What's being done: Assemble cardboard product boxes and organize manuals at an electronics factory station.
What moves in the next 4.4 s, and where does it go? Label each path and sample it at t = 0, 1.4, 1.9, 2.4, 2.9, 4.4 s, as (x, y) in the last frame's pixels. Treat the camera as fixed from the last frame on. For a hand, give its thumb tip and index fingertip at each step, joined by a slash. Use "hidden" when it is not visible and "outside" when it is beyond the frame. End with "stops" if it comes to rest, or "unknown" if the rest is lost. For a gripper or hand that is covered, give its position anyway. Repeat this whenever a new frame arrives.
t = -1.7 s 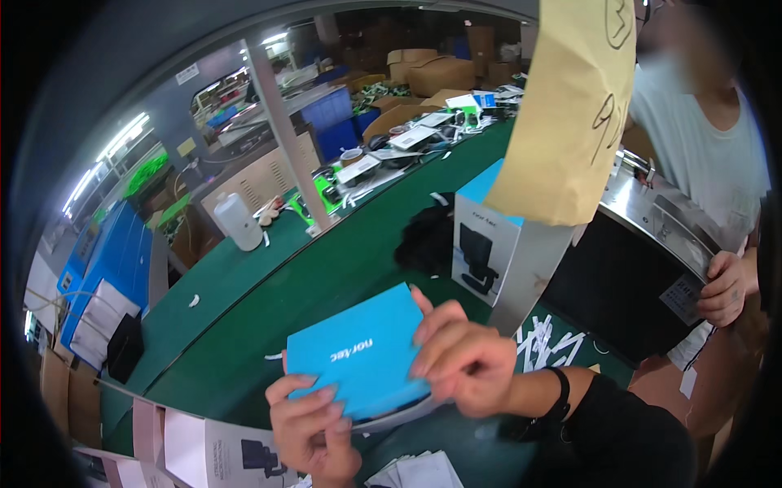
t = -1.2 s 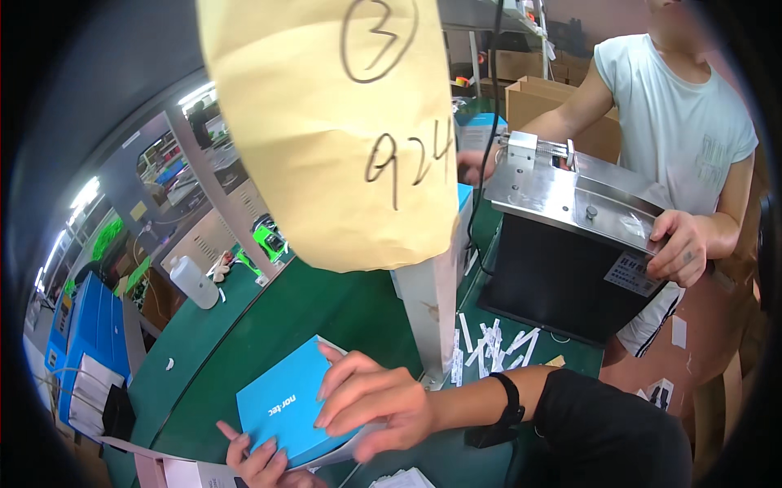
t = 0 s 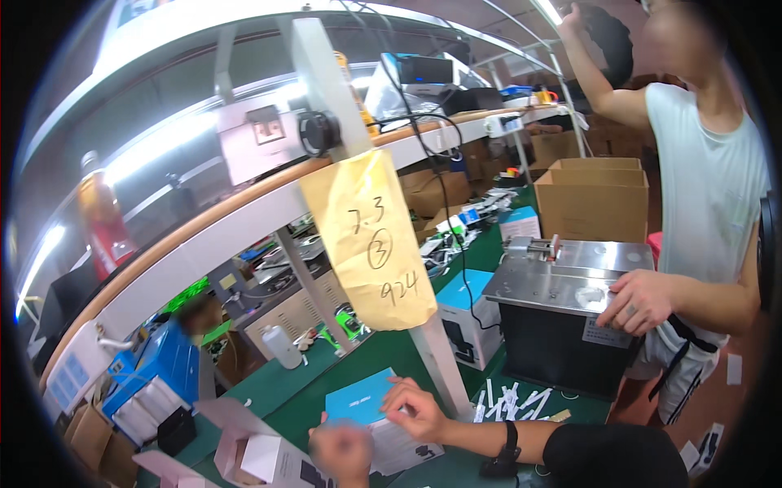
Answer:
white product box with blue lid: (381, 425) (369, 408) (367, 401) (375, 385) stops
white product box with blue lid: (263, 454) (284, 454) (276, 454) (290, 458) (298, 437) (300, 427)
left hand: (359, 428)/(350, 433) (315, 466)/(282, 460) (328, 469)/(285, 465) outside (280, 479)/(269, 468) (292, 454)/(264, 434)
right hand: (386, 416)/(392, 415) (373, 403)/(387, 388) (377, 369)/(382, 367) (296, 445)/(284, 436) (320, 451)/(320, 445) (327, 442)/(319, 428)

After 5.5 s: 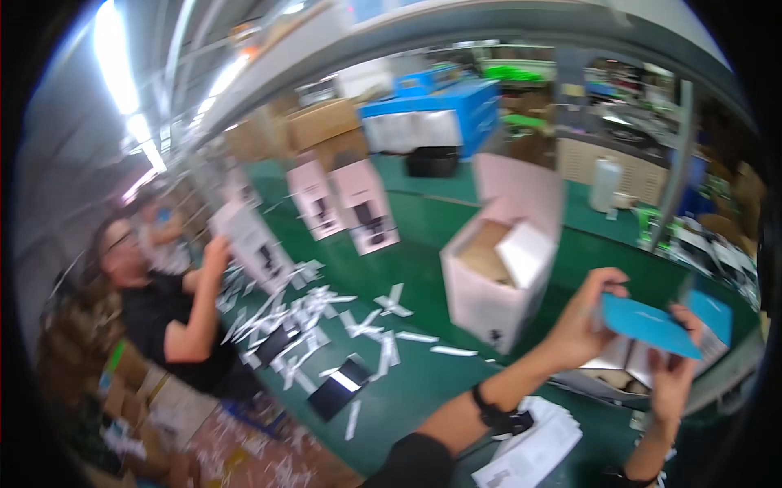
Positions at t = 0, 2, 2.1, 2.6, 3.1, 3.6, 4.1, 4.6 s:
white product box with blue lid: (635, 348) (655, 346) (634, 336) (633, 337) (642, 328) (641, 339) (643, 337) (680, 340)
white product box with blue lid: (495, 274) (495, 274) (495, 274) (495, 274) (495, 274) (495, 274) (495, 274) (607, 273)
white folded manual: (532, 451) (532, 451) (532, 451) (532, 451) (532, 451) (532, 451) (522, 450) (540, 368)
left hand: (616, 337)/(621, 285) (643, 360)/(650, 350) (619, 351)/(627, 343) (630, 380)/(630, 357) (641, 373)/(636, 352) (588, 405)/(599, 361) (530, 448)/(535, 402) (544, 345)/(529, 324)
right hand: (654, 353)/(674, 316) (676, 371)/(693, 339) (659, 356)/(672, 329) (668, 389)/(655, 362) (653, 385)/(667, 360) (685, 342)/(685, 337) (668, 354)/(672, 348) (599, 301)/(610, 287)

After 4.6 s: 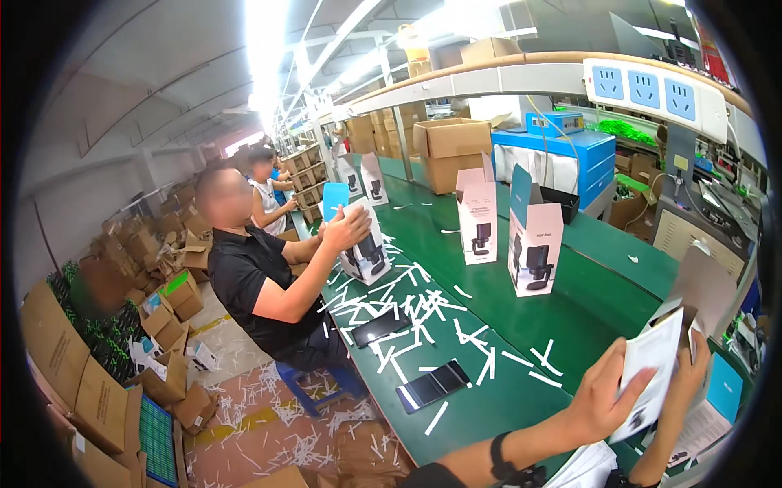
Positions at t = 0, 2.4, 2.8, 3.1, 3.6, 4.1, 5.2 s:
white product box with blue lid: (684, 335) (668, 400) (685, 392) (666, 393) (660, 382) (667, 389) (695, 401)
left hand: (644, 368)/(638, 350) (680, 392)/(676, 368) (680, 413)/(689, 374) (659, 402)/(666, 381) (653, 395)/(663, 372) (657, 421)/(660, 409) (584, 483)/(603, 432)
right hand: (671, 361)/(682, 350) (696, 412)/(709, 376) (695, 425)/(715, 390) (675, 415)/(687, 395) (675, 403)/(686, 393) (677, 429)/(675, 424) (703, 409)/(714, 397)

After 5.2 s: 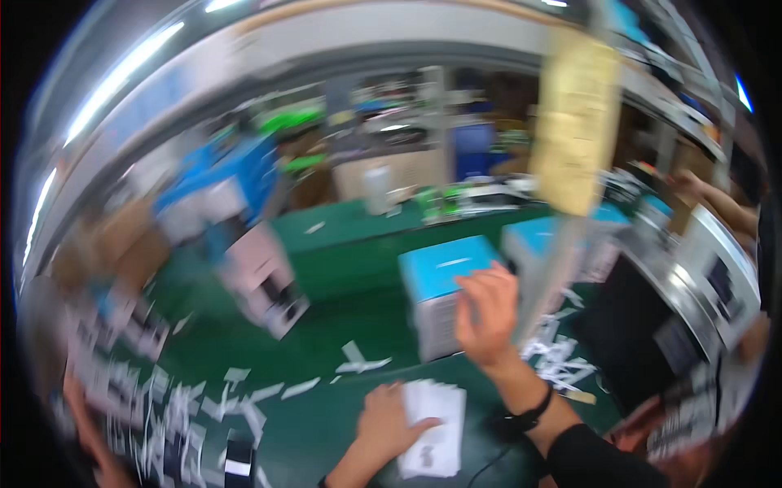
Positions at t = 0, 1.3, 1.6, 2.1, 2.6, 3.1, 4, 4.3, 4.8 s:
white product box with blue lid: (450, 293) (488, 278) stops
white product box with blue lid: (263, 281) (323, 298) (344, 285) (372, 294) (376, 297) (386, 280) (355, 288) (361, 280) (372, 291)
white folded manual: (434, 429) (344, 409) (274, 333) (280, 287) (313, 274) hidden hidden hidden hidden
left hand: (434, 423)/(395, 383) (352, 416)/(338, 397) (287, 342)/(256, 330) (285, 299)/(264, 308) (327, 306)/(285, 284) (347, 306)/(303, 262) (332, 307)/(301, 274) (364, 305)/(326, 269) (349, 307)/(316, 263)
right hand: (462, 295)/(461, 280) (329, 353)/(331, 312) (336, 337)/(335, 325) (360, 376)/(347, 358) (371, 394)/(365, 373) (372, 373)/(379, 356) (380, 310)/(386, 251) (380, 312)/(384, 253) (399, 287)/(385, 273)

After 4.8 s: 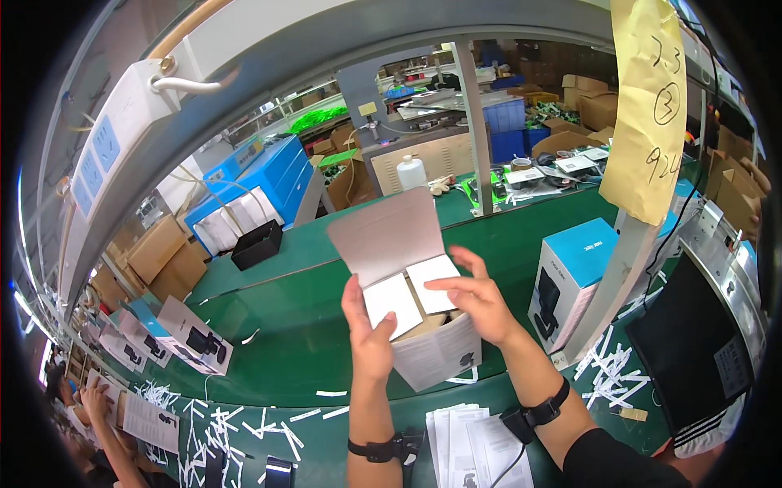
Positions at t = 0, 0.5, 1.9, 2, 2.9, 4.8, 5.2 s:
white product box with blue lid: (415, 311) (439, 327) (472, 307) (474, 302) (482, 314) (520, 291) (569, 274)
left hand: (393, 321)/(354, 272) (416, 338)/(402, 320) (461, 334)/(462, 317) (464, 332)/(472, 315) (502, 372)/(481, 359) outside (207, 375)/(211, 393)
right hand: (450, 296)/(432, 279) (464, 317)/(454, 295) (503, 322)/(510, 305) (513, 313)/(521, 296) (536, 383)/(524, 337) (569, 257)/(567, 254) (520, 333)/(519, 338)

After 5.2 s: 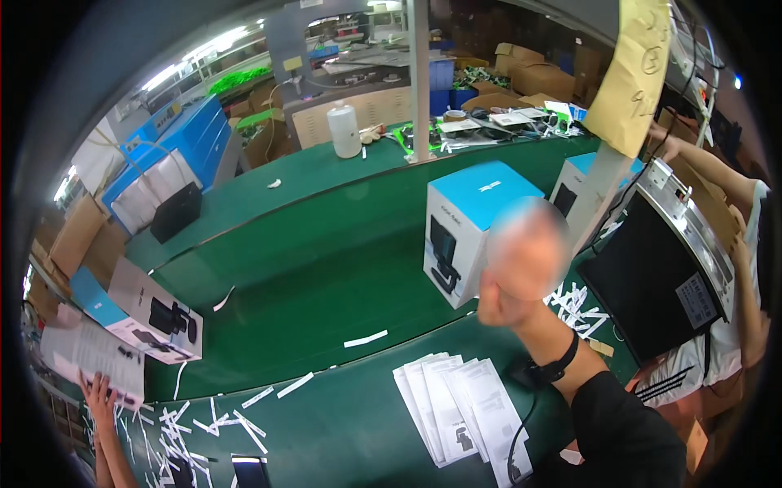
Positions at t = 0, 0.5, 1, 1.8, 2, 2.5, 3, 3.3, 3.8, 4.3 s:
white folded manual: (503, 437) (503, 437) (503, 437) (503, 437) (503, 437) (512, 433) (497, 433) (455, 432) (436, 441) (445, 417)
stack of white manuals: (452, 409) (452, 409) (452, 409) (452, 409) (452, 409) (452, 409) (452, 409) (452, 409) (452, 409) (489, 402)
right hand: (491, 264)/(495, 268) (500, 308)/(500, 297) (550, 283)/(553, 282) (636, 302)/(653, 285) (661, 291)/(662, 291) (638, 298)/(642, 294) (636, 299)/(637, 298) (620, 313)/(617, 304) (488, 373)/(475, 322) (516, 374)/(517, 341)

